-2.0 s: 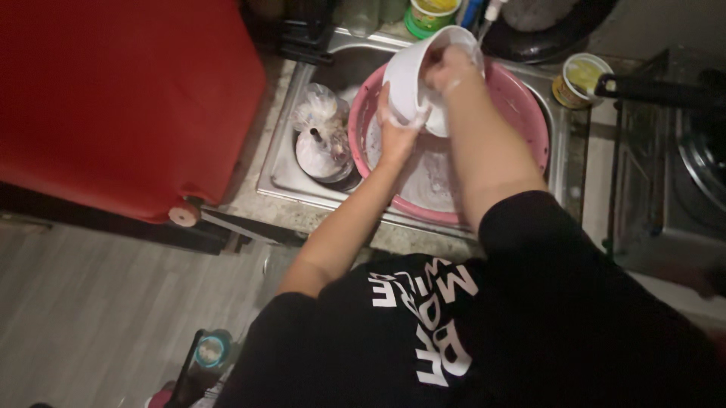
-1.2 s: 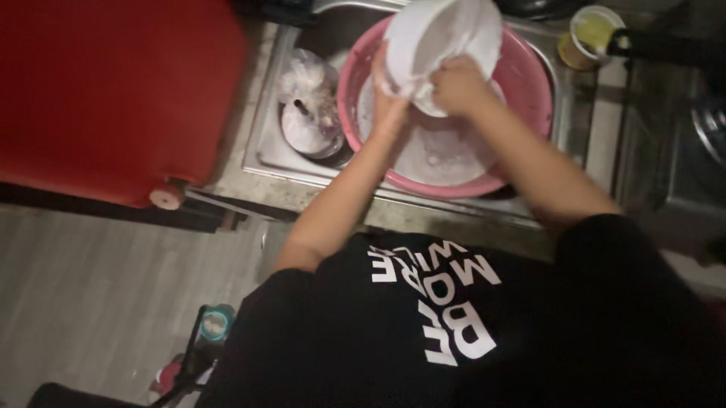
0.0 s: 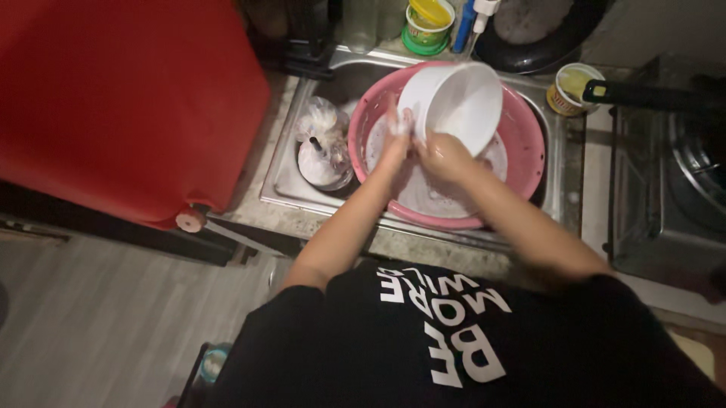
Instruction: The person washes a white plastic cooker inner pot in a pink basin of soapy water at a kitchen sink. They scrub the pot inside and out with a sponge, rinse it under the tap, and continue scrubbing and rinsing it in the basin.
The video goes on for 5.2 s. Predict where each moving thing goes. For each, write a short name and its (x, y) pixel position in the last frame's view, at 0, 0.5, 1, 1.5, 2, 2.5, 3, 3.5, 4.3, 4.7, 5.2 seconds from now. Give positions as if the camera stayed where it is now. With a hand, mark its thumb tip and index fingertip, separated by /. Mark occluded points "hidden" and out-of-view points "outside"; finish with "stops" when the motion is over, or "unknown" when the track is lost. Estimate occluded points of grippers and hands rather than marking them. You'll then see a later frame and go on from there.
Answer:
white plastic pot: (451, 108) (444, 98) (442, 100) (441, 105) (454, 118) (448, 130) (447, 132) (447, 123) (442, 113) (468, 113) (490, 110)
left hand: (410, 111)/(394, 96) (420, 117)/(388, 99) (407, 112)/(387, 102) (411, 112)/(391, 100) (410, 123)/(406, 118) (425, 135)/(397, 112) (416, 125)/(401, 120) (397, 117)/(412, 119) (394, 132)/(407, 128) (417, 127)/(423, 119) (433, 106)/(432, 101)
right hand: (418, 137)/(414, 135) (416, 115)/(401, 121) (405, 125)/(396, 123) (407, 133)/(402, 138) (421, 124)/(424, 123) (433, 157)/(432, 157) (447, 124)/(449, 121) (438, 141)/(438, 139) (499, 94)/(467, 87) (513, 113)/(489, 103) (524, 114)/(505, 102)

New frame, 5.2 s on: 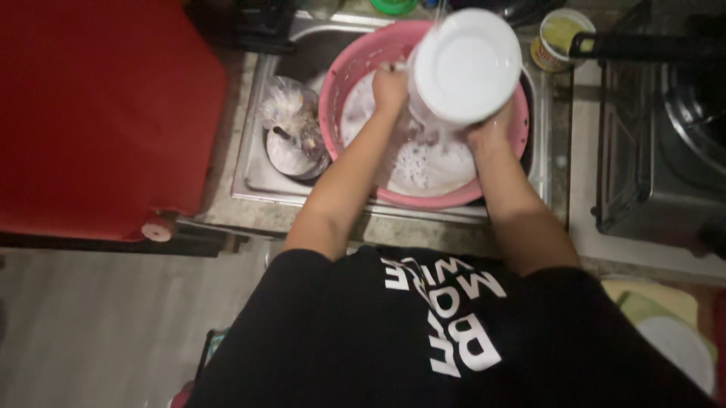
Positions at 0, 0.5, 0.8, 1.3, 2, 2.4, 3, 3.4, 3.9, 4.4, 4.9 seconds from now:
white plastic pot: (465, 70) (472, 66) (463, 72) (427, 77) (421, 78) (417, 89) (420, 67) (429, 56) (401, 63) (393, 69) (407, 95)
left hand: (404, 69)/(402, 63) (437, 5)/outside outside/(442, 2) outside/(422, 0) (453, 30)/(449, 22) (445, 17)/(439, 26) (363, 60)/(359, 47) (368, 56)/(387, 52) (373, 61)/(378, 61) (334, 59)/(346, 51) (352, 76)/(363, 75)
right hand: (501, 72)/(481, 60) (513, 69)/(493, 53) (502, 70)/(481, 54) (464, 54)/(434, 45) (468, 16)/(429, 17) (453, 27)/(423, 21) (465, 59)/(444, 38) (477, 69)/(458, 73) (416, 82)/(428, 73) (405, 39)/(410, 16) (391, 52)/(393, 48)

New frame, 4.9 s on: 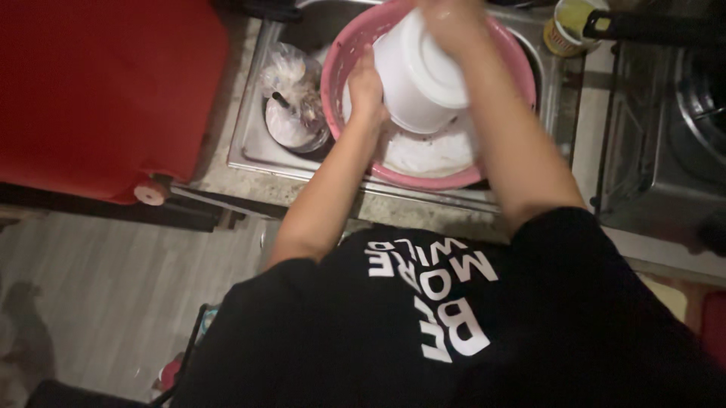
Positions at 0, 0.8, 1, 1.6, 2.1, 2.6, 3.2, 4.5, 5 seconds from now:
white plastic pot: (422, 70) (441, 37) (435, 56) (436, 39) (429, 45) (425, 41) (439, 21) (440, 62) (415, 44)
left hand: (366, 47)/(377, 47) (402, 9)/(401, 4) (454, 59)/(448, 54) (396, 59)/(401, 61) (398, 67)/(368, 28) (388, 52)/(372, 24) (414, 61)/(369, 34) (391, 64)/(388, 54) (363, 63)/(388, 60)
right hand: (408, 22)/(411, 18) (481, 35)/(461, 52) (504, 24)/(464, 50) (451, 75)/(474, 53) (429, 69)/(434, 60) (429, 104)/(421, 84) outside/(386, 9) (401, 76)/(399, 63) (391, 106)/(391, 105)

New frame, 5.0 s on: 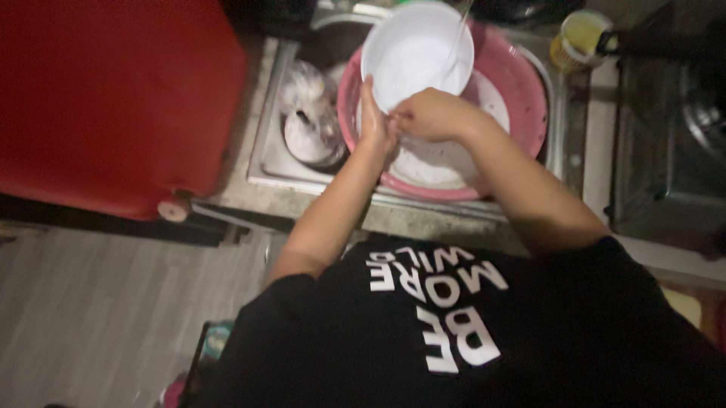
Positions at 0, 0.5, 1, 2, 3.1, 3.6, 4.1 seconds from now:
white plastic pot: (417, 59) (434, 90) (447, 90) (446, 102) hidden hidden hidden
left hand: (367, 78)/(391, 75) (384, 89)/(410, 91) (397, 91)/(410, 96) (427, 138)/(433, 148) (540, 108)/(540, 120) (512, 113)/(516, 121) (594, 165)/(600, 155)
right hand: (395, 119)/(395, 118) outside outside (512, 100)/(503, 79) unknown

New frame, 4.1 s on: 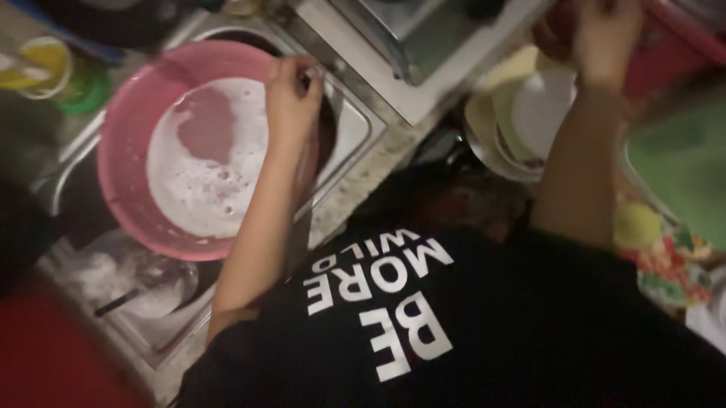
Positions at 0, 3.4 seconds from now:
round white plastic lid: (542, 111) (103, 191)
left hand: (317, 74)/(310, 64) (130, 189)/(120, 169)
right hand: (569, 1)/outside outside

